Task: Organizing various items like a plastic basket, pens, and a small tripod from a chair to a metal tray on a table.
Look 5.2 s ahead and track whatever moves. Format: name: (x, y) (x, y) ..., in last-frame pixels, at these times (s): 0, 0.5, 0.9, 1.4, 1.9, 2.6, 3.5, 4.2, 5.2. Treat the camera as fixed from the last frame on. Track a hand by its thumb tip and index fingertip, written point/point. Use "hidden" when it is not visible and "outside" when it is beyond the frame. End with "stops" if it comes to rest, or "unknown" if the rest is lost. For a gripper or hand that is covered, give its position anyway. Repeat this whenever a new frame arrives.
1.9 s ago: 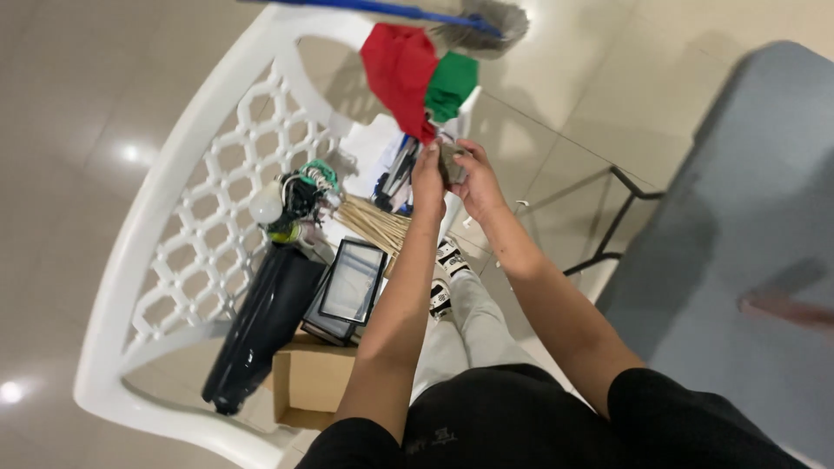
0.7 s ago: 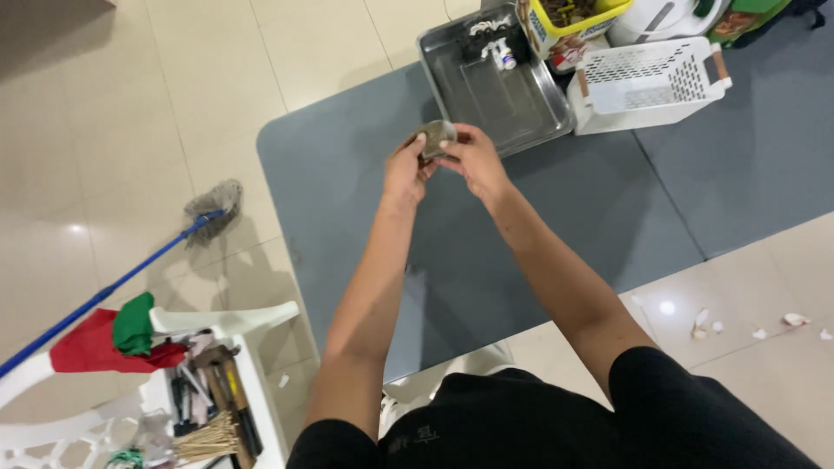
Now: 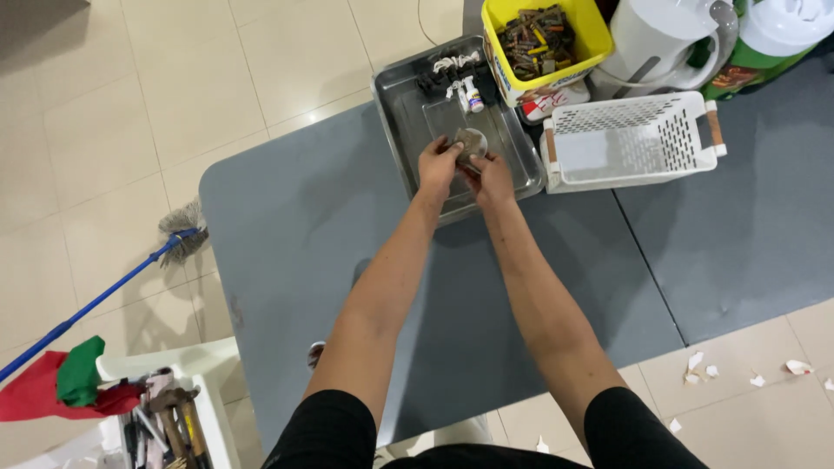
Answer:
small clear jar with brownish contents: (470, 145) (447, 67) (457, 34) (461, 45) (461, 45) hidden hidden hidden hidden
folded silver and black tripod: (139, 436) (139, 436) (139, 436) (139, 436) (139, 436) (139, 436) (139, 436) outside outside
left hand: (459, 142)/(448, 136) (444, 65)/(429, 59) (456, 38)/(439, 25) (452, 56)/(431, 30) (457, 160)/(439, 125) (380, 262)/(341, 232) outside outside outside
right hand: (473, 155)/(472, 147) (464, 149)/(468, 135) (460, 157)/(465, 152) (466, 160)/(465, 153) (451, 182)/(472, 144) (382, 265)/(395, 223) outside outside outside

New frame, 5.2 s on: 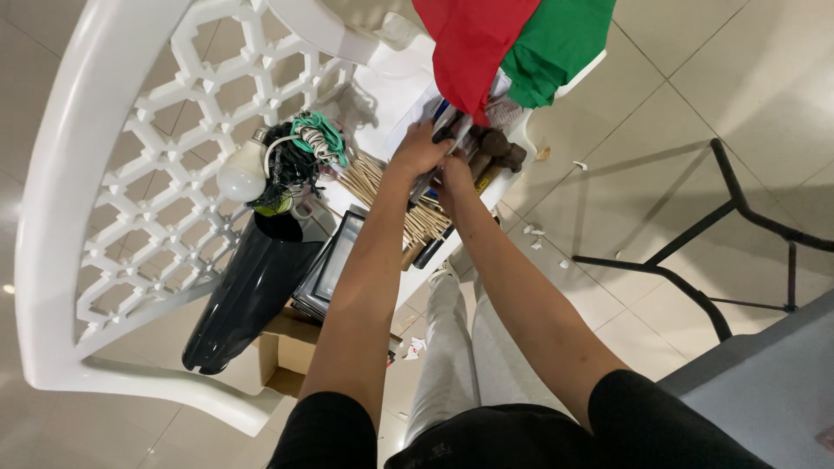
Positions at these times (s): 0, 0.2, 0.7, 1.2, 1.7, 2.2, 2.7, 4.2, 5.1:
folded silver and black tripod: (434, 150) (433, 166) (385, 264) (389, 331) (672, 369) outside outside outside outside
left hand: (452, 142)/(436, 126) (448, 155)/(428, 149) (402, 258)/(390, 248) (406, 307)/(391, 285) (726, 429)/(705, 350) outside outside outside outside
right hand: (437, 157)/(442, 142) (439, 171)/(441, 150) (390, 273)/(385, 254) (399, 332)/(387, 299) (676, 395)/(714, 328) outside outside outside outside

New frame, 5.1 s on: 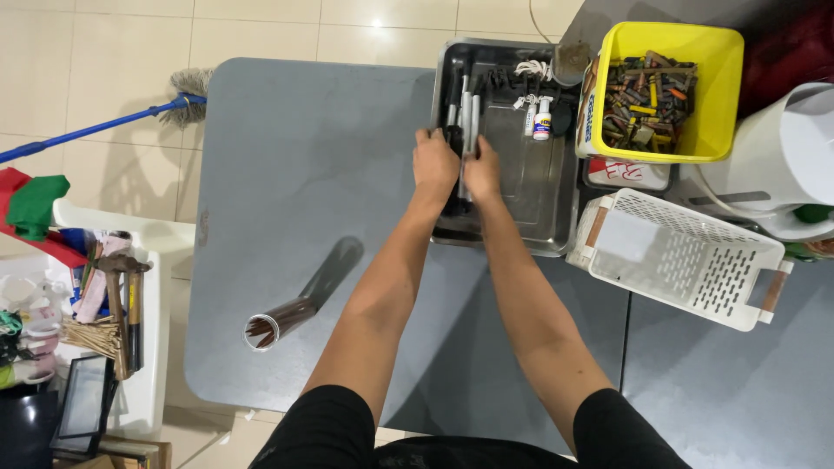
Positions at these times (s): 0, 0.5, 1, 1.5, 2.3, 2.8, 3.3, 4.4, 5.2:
left hand: (444, 142)/(440, 131) (453, 155)/(445, 135) (455, 156)/(442, 131) (450, 148)/(436, 121) (402, 260)/(376, 214) (218, 370)/(164, 341) outside outside outside
right hand: (470, 151)/(478, 132) (474, 141)/(484, 129) (476, 146)/(489, 133) (471, 150)/(483, 131) (405, 271)/(426, 225) (247, 363)/(237, 319) outside/(18, 462) outside outside

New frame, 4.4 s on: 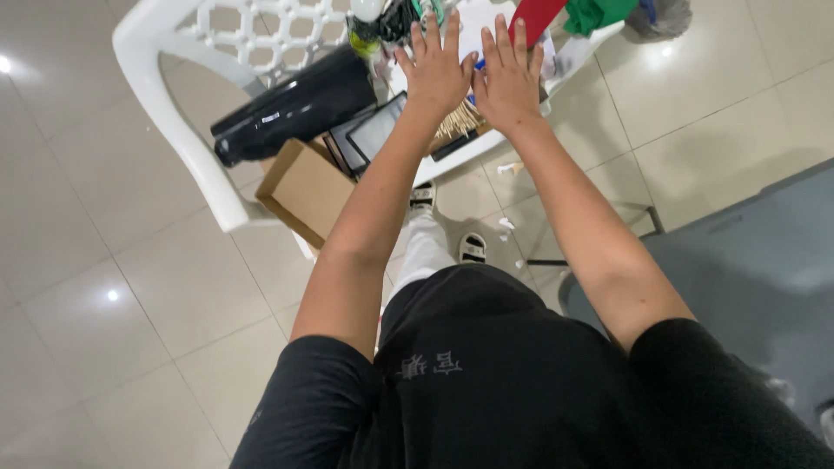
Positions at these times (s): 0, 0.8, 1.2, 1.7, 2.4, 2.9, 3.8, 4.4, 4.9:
red cloth: (534, 16) (534, 16) (534, 16) outside outside stops
bunch of pencils: hidden (456, 24) (456, 24) (456, 24) (434, 38) (429, 51) (411, 42) (423, 42) outside
left hand: (473, 58)/(451, 13) (421, 48)/(415, 17) (418, 54)/(411, 26) (412, 52)/(405, 31) (420, 55)/(419, 54) (413, 67)/(411, 65) (407, 67)/(402, 58) (413, 83)/(423, 81) outside
right hand: (476, 78)/(487, 34) (423, 60)/(433, 34) (437, 54)/(446, 39) outside (430, 76)/(431, 72) (427, 79)/(418, 80) (426, 73)/(424, 77) (426, 17)/(438, 13) outside

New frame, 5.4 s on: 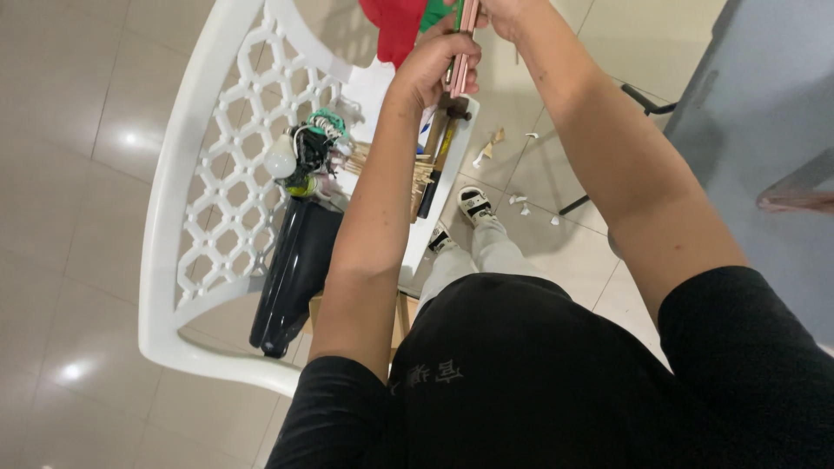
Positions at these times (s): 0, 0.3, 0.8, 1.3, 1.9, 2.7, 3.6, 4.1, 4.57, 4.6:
bunch of pencils: (463, 46) (448, 59) (425, 93) (439, 87) (449, 83) (451, 89) (448, 77) (443, 46) (534, 29) (547, 27)
single brown pencil: hidden hidden (462, 81) (462, 81) (462, 81) (475, 110) (469, 73) (450, 74) hidden hidden
left hand: (474, 43)/(482, 21) (466, 70)/(470, 58) (432, 117)/(421, 109) (443, 106)/(436, 103) (454, 98)/(448, 95) (458, 103)/(453, 103) (459, 88)/(457, 91) (462, 56)/(463, 44) (528, 78)/(538, 67) (535, 83)/(548, 73)
right hand: outside (450, 10)/(444, 36) (449, 103)/(451, 82) (468, 105)/(474, 87) (479, 108)/(484, 94) (479, 126)/(492, 124) (474, 91)/(479, 92) (466, 78)/(464, 74) (515, 44)/(519, 48) (519, 46)/(523, 53)

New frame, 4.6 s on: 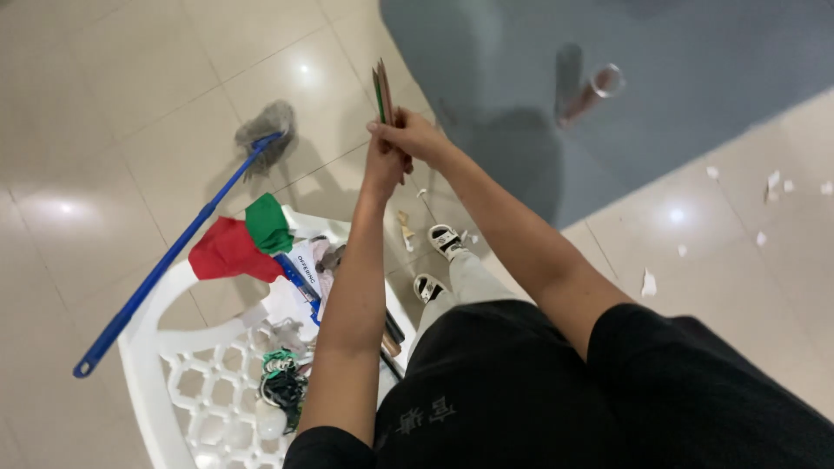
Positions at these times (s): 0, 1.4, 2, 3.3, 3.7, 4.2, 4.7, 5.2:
bunch of pencils: (384, 104) (583, 37) (565, 48) (519, 70) (527, 72) (552, 81) outside outside
tall clear pencil tube: (590, 95) (537, 98) (532, 83) (506, 73) (516, 77) (540, 86) (588, 4) outside
left hand: (402, 139)/(406, 129) (561, 113)/(551, 68) (562, 87)/(545, 51) (539, 80)/(516, 54) (524, 97)/(515, 59) (542, 99)/(540, 64) (600, 10)/outside outside
right hand: (371, 120)/(380, 127) (564, 20)/(556, 41) (539, 54)/(536, 48) (529, 57)/(515, 39) (526, 93)/(525, 50) (546, 100)/(555, 48) (604, 10)/outside outside

